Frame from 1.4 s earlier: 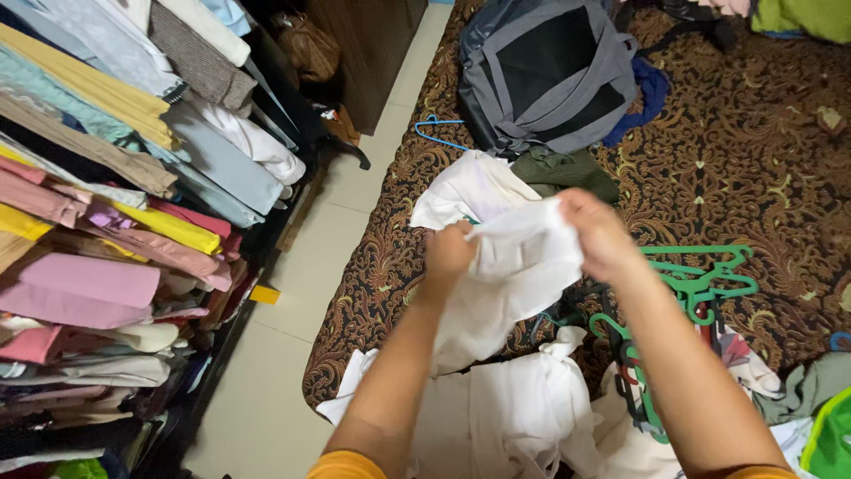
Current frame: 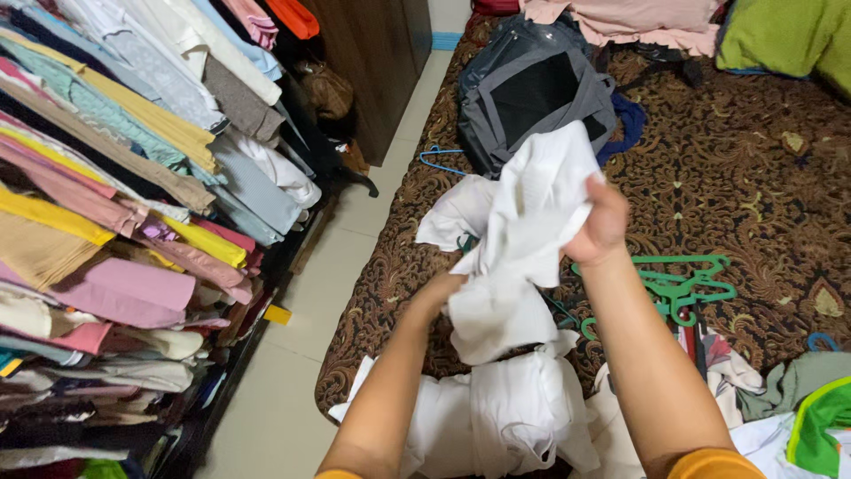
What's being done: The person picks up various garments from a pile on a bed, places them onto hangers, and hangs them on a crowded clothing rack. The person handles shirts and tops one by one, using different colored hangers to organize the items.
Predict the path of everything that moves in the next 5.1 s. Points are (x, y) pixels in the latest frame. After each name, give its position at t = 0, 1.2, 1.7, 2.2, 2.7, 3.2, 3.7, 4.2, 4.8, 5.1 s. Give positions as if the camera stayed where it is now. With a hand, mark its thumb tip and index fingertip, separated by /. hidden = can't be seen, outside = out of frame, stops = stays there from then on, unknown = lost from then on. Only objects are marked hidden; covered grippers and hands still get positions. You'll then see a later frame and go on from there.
white collared blouse: (521, 239) (487, 249) (506, 274) (463, 210) (516, 208) (509, 246) (480, 252) (488, 264) (471, 259) (481, 258)
left hand: (468, 258)/(469, 252) (479, 219)/(498, 216) (443, 183)/(457, 187) (402, 178)/(448, 159) (476, 274)/(468, 247) (477, 224)/(471, 214) (444, 234)/(447, 227) (477, 201)/(459, 157) (406, 171)/(420, 175) (416, 229)/(395, 205)
right hand: (593, 180)/(556, 153) (522, 217)/(502, 223) (526, 275)/(505, 273) (550, 148)/(551, 133) (594, 74)/(588, 67) (543, 178)/(534, 147) (500, 171)/(461, 182) (480, 239)/(467, 210) (505, 247)/(508, 230) (540, 191)/(513, 187)

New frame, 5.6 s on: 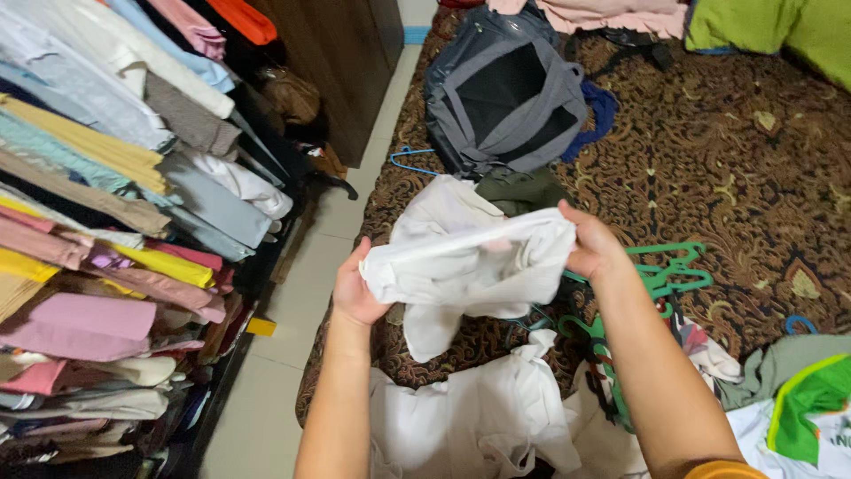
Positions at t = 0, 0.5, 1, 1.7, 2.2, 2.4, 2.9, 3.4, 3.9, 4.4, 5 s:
white collared blouse: (465, 273) (473, 289) (470, 271) (447, 247) (404, 275) (390, 290) (294, 336) (173, 412) (189, 370) (133, 412) (147, 423)
green plastic hanger: (665, 277) (665, 277) (630, 265) (493, 193) (412, 241) (367, 261) (160, 332) (72, 361) outside outside outside
left hand: (366, 241)/(409, 241) (430, 252)/(444, 255) (440, 232)/(450, 239) (406, 205)/(430, 202) (280, 257)/(295, 233) (281, 281)/(293, 260) (153, 327)/(150, 312) outside (184, 385)/(175, 362) outside outside
right hand: (558, 201)/(534, 210) (574, 259)/(581, 251) (602, 263)/(595, 267) (499, 236)/(493, 241) (481, 243)/(490, 241) (453, 242)/(460, 240) (304, 268)/(317, 260) (237, 257)/(236, 246) (105, 305)/(109, 284) (179, 248)/(184, 229) (167, 287)/(164, 277)

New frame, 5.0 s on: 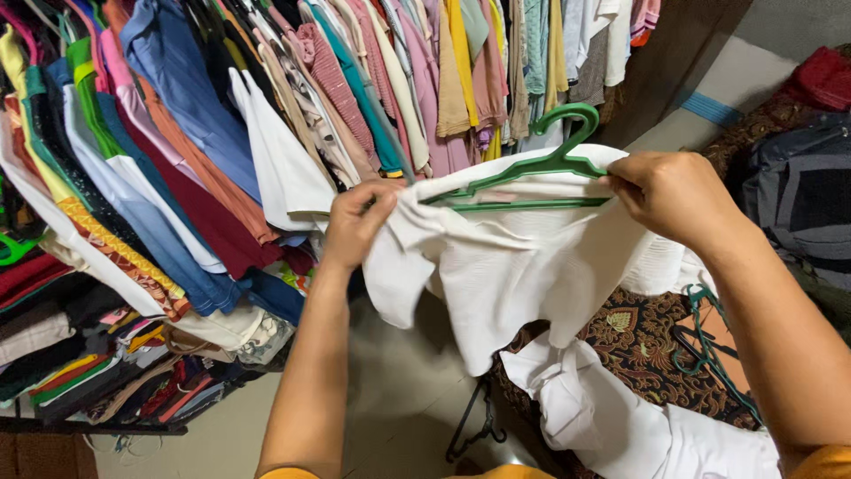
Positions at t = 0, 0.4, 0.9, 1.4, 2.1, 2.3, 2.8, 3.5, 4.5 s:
white collared blouse: (519, 259) (491, 267) (465, 280) (475, 282) (456, 257) (435, 248) (460, 249) (458, 239) (517, 277)
green plastic hanger: (532, 176) (515, 191) (505, 205) (471, 206) (443, 166) (411, 151) (436, 165) (367, 143) (438, 171)
left hand: (398, 196)/(403, 192) (496, 204)/(488, 199) (478, 226)/(473, 216) (452, 222)/(440, 222) (428, 198)/(403, 191) (451, 194)/(459, 188) (429, 190)/(416, 175) (377, 170)/(366, 158) (337, 182)/(336, 170)
right hand: (611, 185)/(609, 177) (564, 202)/(571, 186) (567, 193)/(562, 197) (566, 225)/(572, 220) (554, 214)/(561, 205) (531, 208)/(534, 194) (557, 205)/(547, 186) (621, 194)/(614, 196) (503, 193)/(470, 189)

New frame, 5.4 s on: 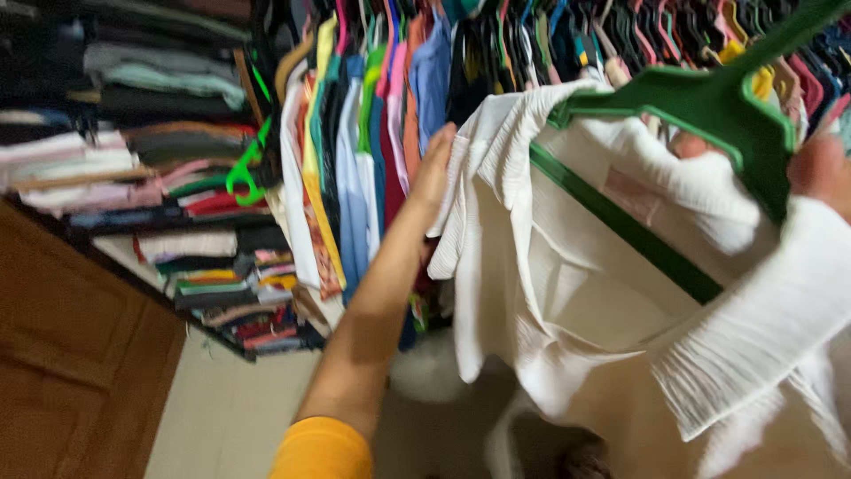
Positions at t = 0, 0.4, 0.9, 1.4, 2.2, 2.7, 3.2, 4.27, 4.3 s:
white collared blouse: (625, 286) (484, 206) (434, 164) (432, 171) (432, 171) (432, 171) hidden hidden hidden
green plastic hanger: (691, 133) (414, 19) (447, 22) (422, 19) (422, 19) hidden hidden hidden hidden
left hand: (445, 140)/(454, 131) (444, 152)/(463, 154) (419, 156)/(430, 157) (458, 223)/(466, 225) (513, 335)/(526, 350) (613, 368)/(641, 393) outside outside outside
right hand: (688, 188)/(636, 188) (509, 76)/(486, 91) (481, 41)/(475, 56) (455, 224)/(451, 222) (633, 380)/(608, 361) outside outside outside outside

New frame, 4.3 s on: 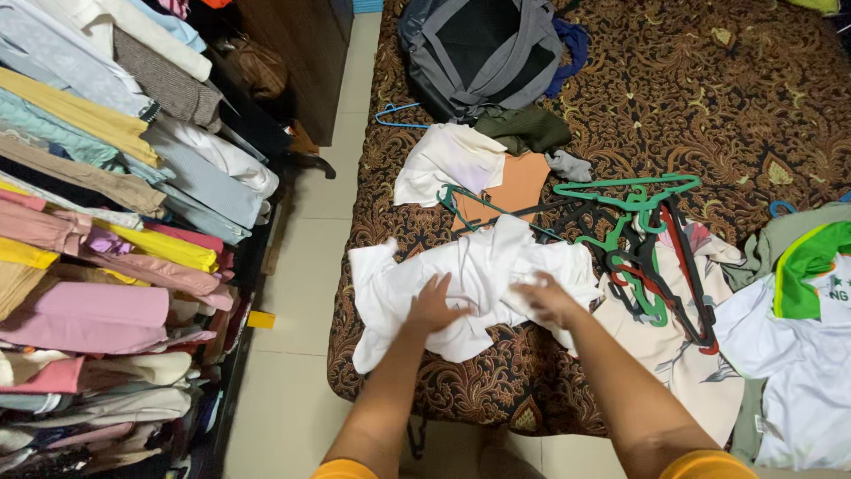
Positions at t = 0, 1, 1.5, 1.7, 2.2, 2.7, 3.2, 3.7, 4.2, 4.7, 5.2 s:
white T-shirt with red and black print: (539, 279) (545, 273) (576, 277) (555, 279) (533, 288) (542, 275) (527, 279) (475, 272) (509, 215) (530, 222) (543, 252)
plain white shirt: (468, 286) (467, 261) (491, 288) (519, 266) (505, 227) (487, 202) stops
left hand: (469, 307)/(445, 272) (427, 213)/(419, 205) (446, 240)/(420, 223) (511, 298)/(489, 249) (420, 213)/(419, 203) (490, 275)/(489, 277) (479, 291)/(478, 292) (438, 198)/(442, 202) (443, 160)/(437, 158) (454, 171)/(442, 173) (487, 166)/(505, 157)
right hand: (515, 286)/(536, 276) (523, 271)/(524, 254) (566, 220)/(576, 231) (546, 217)/(559, 230) (604, 205)/(608, 228) (543, 295)/(546, 273) (531, 289)/(546, 258) (558, 252)/(564, 239) (615, 69)/(596, 64) (620, 60)/(613, 70) (553, 145)/(557, 125)

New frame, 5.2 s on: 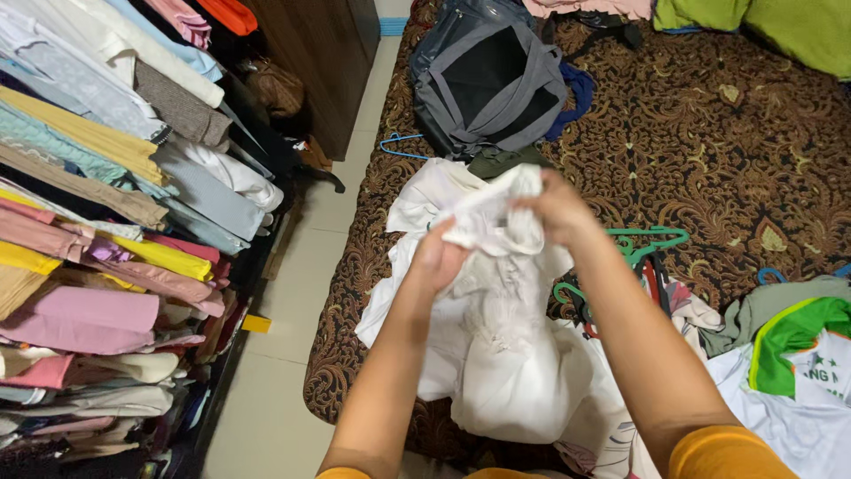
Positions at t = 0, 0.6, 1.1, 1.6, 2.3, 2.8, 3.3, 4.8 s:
white T-shirt with red and black print: (505, 299) (484, 270) (502, 287) (520, 270) (505, 221) (501, 229) (497, 247) (505, 258)
left hand: (454, 215)/(472, 209) (444, 259)/(466, 268) (456, 187)/(483, 182) (421, 200)/(454, 202) (459, 245)/(440, 239) (484, 347)/(474, 335) (474, 298)/(468, 282) (476, 244)/(481, 232)
right hand: (518, 202)/(525, 183) (513, 158)/(484, 165) (519, 258)/(508, 241) (492, 210)/(454, 213) (516, 172)/(524, 137) (490, 172)/(492, 142) (490, 213)/(500, 207) (499, 188)/(481, 195)

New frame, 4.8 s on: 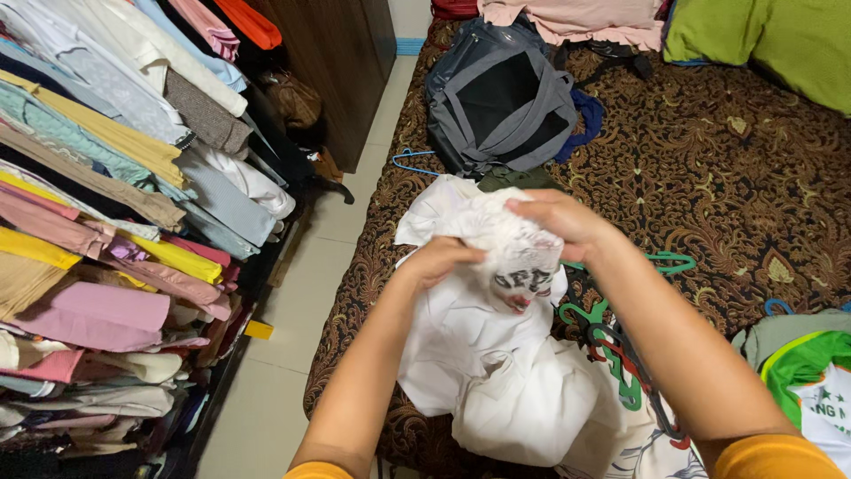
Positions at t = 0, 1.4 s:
white T-shirt with red and black print: (512, 273) (509, 247)
left hand: (483, 257)/(489, 246) (407, 182)/(403, 191)
right hand: (510, 203)/(492, 209) (545, 161)/(532, 166)

